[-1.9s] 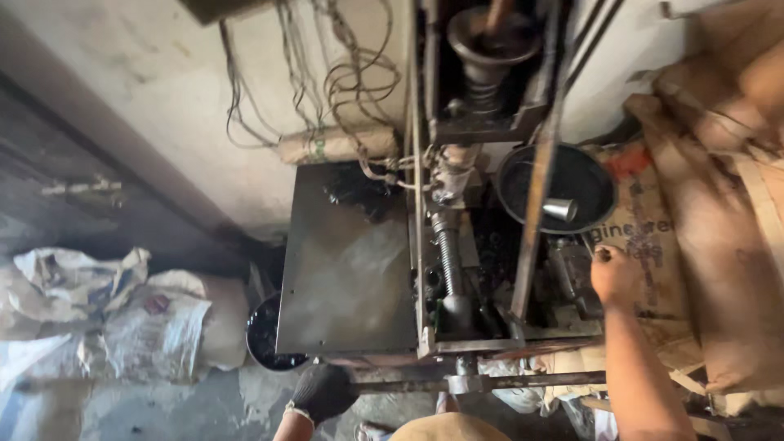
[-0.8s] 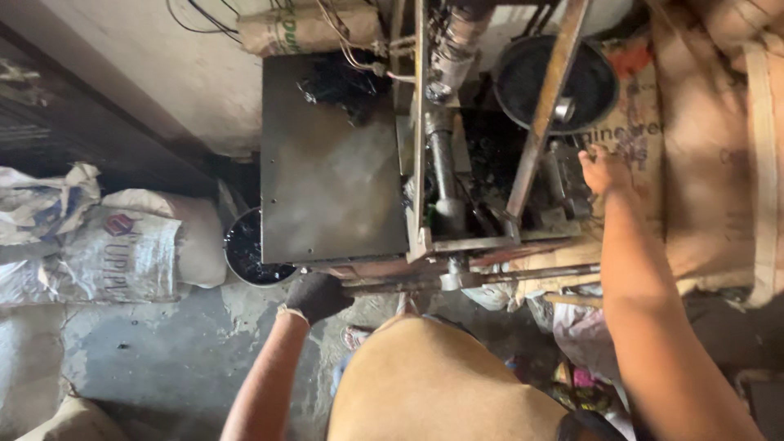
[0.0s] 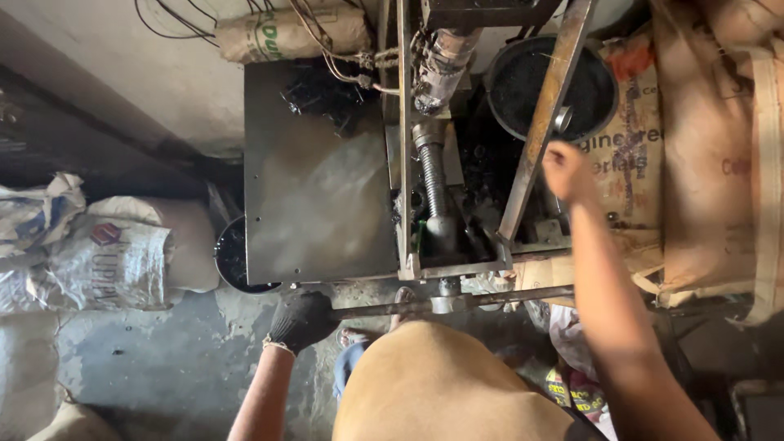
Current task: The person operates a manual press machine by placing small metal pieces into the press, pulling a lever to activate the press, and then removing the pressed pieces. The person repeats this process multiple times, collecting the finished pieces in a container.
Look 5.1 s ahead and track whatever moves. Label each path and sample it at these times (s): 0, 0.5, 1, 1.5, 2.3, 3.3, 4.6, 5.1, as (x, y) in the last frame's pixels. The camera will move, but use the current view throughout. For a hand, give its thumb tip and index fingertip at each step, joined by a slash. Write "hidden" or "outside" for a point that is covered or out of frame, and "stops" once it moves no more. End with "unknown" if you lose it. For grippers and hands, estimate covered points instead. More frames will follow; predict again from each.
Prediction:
metal mold half with guide pins: (429, 120) (429, 120) (429, 120) (429, 120) (429, 120) (401, 152) (311, 217) (326, 199)
square mold plate with round cavities: hidden hidden hidden hidden hidden hidden (300, 218) (310, 193)
thin metal pick tool: hidden hidden hidden hidden hidden (477, 93) (430, 203) (430, 199)
left hand: (337, 315)/(323, 318) (334, 317)/(320, 315) (336, 310)/(323, 309) (351, 314)/(342, 316) (311, 274)/(317, 264) (394, 154)/(377, 127) (308, 232)/(278, 183) (311, 209)/(296, 157)
right hand: (544, 159)/(539, 151) (485, 81)/(486, 76) (645, 175)/(653, 167) (645, 279)/(640, 274) (411, 303)/(409, 296) (464, 111)/(467, 115) (434, 219)/(439, 215) (434, 214)/(440, 209)

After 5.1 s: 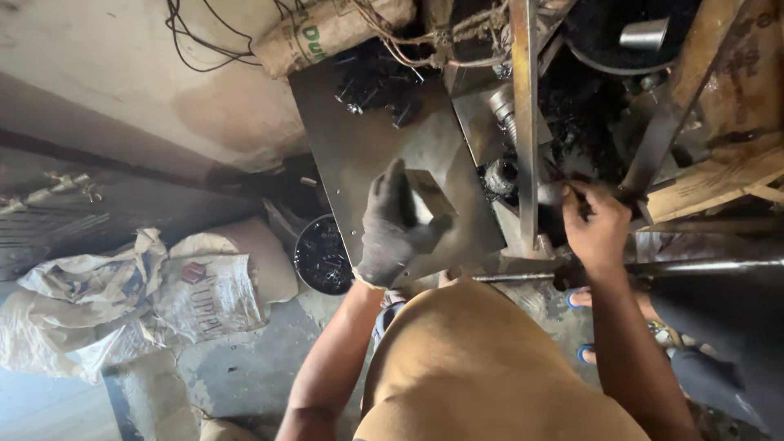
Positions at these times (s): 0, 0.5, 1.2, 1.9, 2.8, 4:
metal mold half with guide pins: (424, 196) (442, 213) (384, 247) (398, 245) (390, 243) (462, 115)
square mold plate with round cavities: (434, 202) (427, 208) (419, 216) (419, 216) (421, 228) (473, 119)
thin metal pick tool: (557, 173) (565, 179) hidden hidden hidden (576, 182)
black molded plastic piece: hidden hidden (418, 205) (415, 108) (407, 103) (407, 103)
left hand: (443, 219)/(408, 167) (448, 226)/(436, 173) (403, 268)/(361, 219) (410, 277)/(365, 220) (404, 272)/(367, 224) (473, 134)/(444, 113)
right hand: (567, 188)/(572, 182) (570, 191)/(575, 183) (398, 237)/(405, 230) (451, 127)/(450, 125) (445, 252)/(408, 211) (580, 201)/(589, 190)

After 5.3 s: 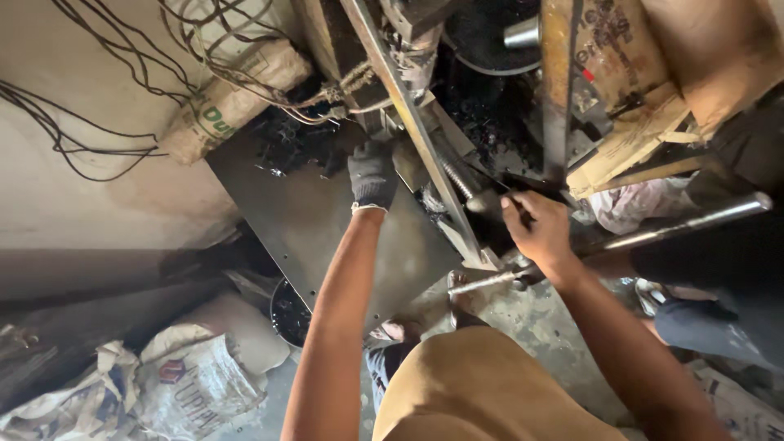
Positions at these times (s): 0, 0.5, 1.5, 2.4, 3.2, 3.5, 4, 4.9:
long steel crossbar handle of the clamp screw: (539, 269) (563, 257) (536, 245) (536, 252) (508, 254) (490, 260) (487, 255) (501, 255)
metal mold half with guide pins: (377, 123) (408, 105) stops
switch lever with red tip: (586, 71) (586, 71) (586, 71) (586, 71) (586, 71) (586, 71) (570, 50) hidden
left hand: (389, 154)/(393, 145) (387, 221)/(387, 215) (364, 304)/(363, 292) (448, 327)/(435, 329) (451, 316)/(438, 315) (447, 309)/(442, 309) (447, 311)/(438, 310) (463, 309)/(455, 314)
right hand: (504, 202)/(509, 199) (622, 234)/(621, 219) (614, 226)/(592, 229) (692, 127)/(681, 133) (625, 142)/(614, 141) (638, 107)/(642, 97) (549, 78)/(541, 62) (552, 65)/(546, 59)

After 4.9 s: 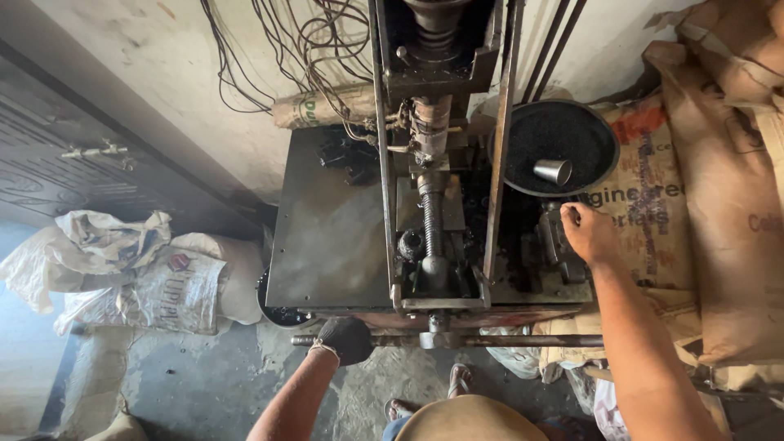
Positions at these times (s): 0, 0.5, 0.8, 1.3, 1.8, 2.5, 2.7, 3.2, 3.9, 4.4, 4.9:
long steel crossbar handle of the clamp screw: (439, 339) (443, 342) (444, 342) (446, 342) (444, 340) (449, 342) (448, 348) (450, 321) (456, 328) (460, 342) (459, 356)
left hand: (366, 343)/(360, 345) (370, 343)/(359, 345) (374, 344)/(358, 345) (374, 341)/(360, 343) (374, 342)/(360, 343) (371, 343)/(360, 345) (370, 341)/(362, 343) (373, 337)/(365, 333) (363, 342)/(349, 334) (345, 339)/(335, 336) (340, 339)/(331, 336)
right hand: (564, 210)/(565, 205) (566, 208)/(569, 204) (567, 206)/(570, 203) (568, 206)/(571, 203) (570, 206)/(573, 203) (590, 202)/(584, 198) (602, 199)/(597, 191) (590, 256)/(600, 251) (610, 269)/(616, 258) (562, 202)/(562, 198) (452, 163)/(458, 157)

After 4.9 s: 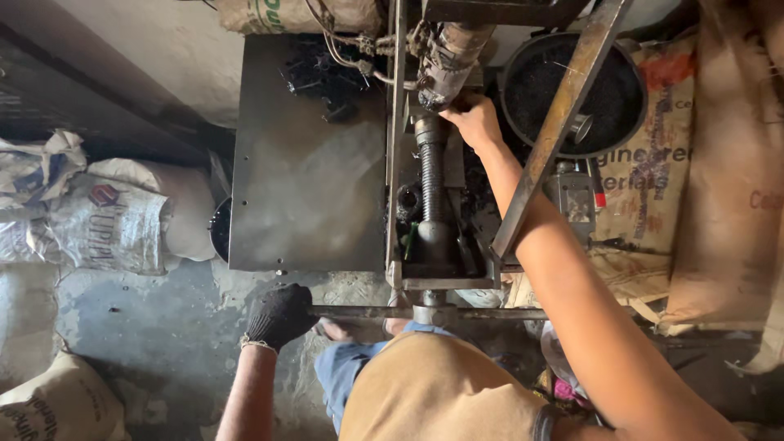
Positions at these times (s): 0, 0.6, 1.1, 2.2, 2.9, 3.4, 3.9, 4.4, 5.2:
long steel crossbar handle of the clamp screw: (434, 314) (442, 304) (447, 299) (453, 332) (478, 311) (439, 316) stops
metal mold half with guide pins: (429, 113) (429, 113) (429, 113) (429, 113) (429, 113) (429, 113) (398, 113) (379, 124) (306, 192)
square mold plate with round cavities: hidden hidden hidden hidden hidden hidden hidden (378, 130) (294, 198)
thin metal pick tool: hidden hidden hidden hidden hidden hidden (446, 121) (497, 103) (426, 210)
left hand: (314, 313)/(304, 309) (316, 310)/(309, 307) (318, 305)/(304, 303) (346, 295)/(356, 284) (300, 273)/(307, 264) (317, 242)/(325, 234) (405, 111)/(374, 82) (358, 124)/(353, 98) (310, 213)/(275, 164)

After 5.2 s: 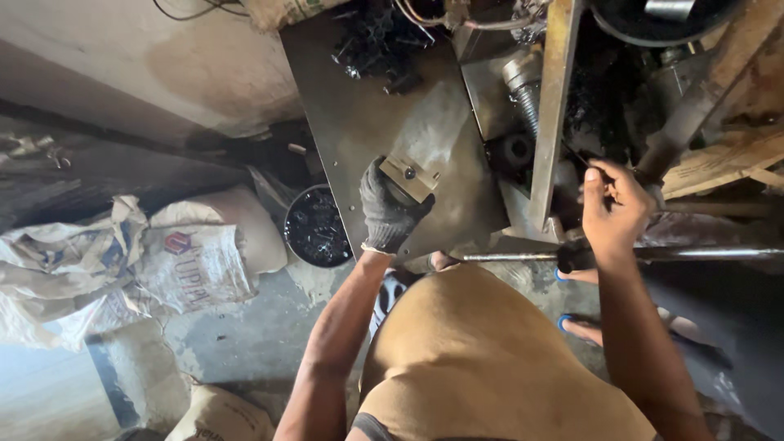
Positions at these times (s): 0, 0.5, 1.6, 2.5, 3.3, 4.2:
metal mold half with guide pins: (408, 178) (445, 169) (385, 225) (396, 221) (393, 209) (452, 101)
square mold plate with round cavities: (407, 189) (433, 181) (427, 190) (427, 190) (422, 207) (465, 106)
left hand: (429, 198)/(381, 160) (461, 208)/(416, 136) (406, 248)/(359, 198) (411, 254)/(361, 200) (401, 243)/(367, 189) (467, 122)/(439, 106)
right hand: (591, 172)/(593, 162) (592, 171)/(596, 165) (442, 180)/(454, 169) (445, 145)/(453, 116) (432, 237)/(402, 179) (593, 171)/(607, 155)

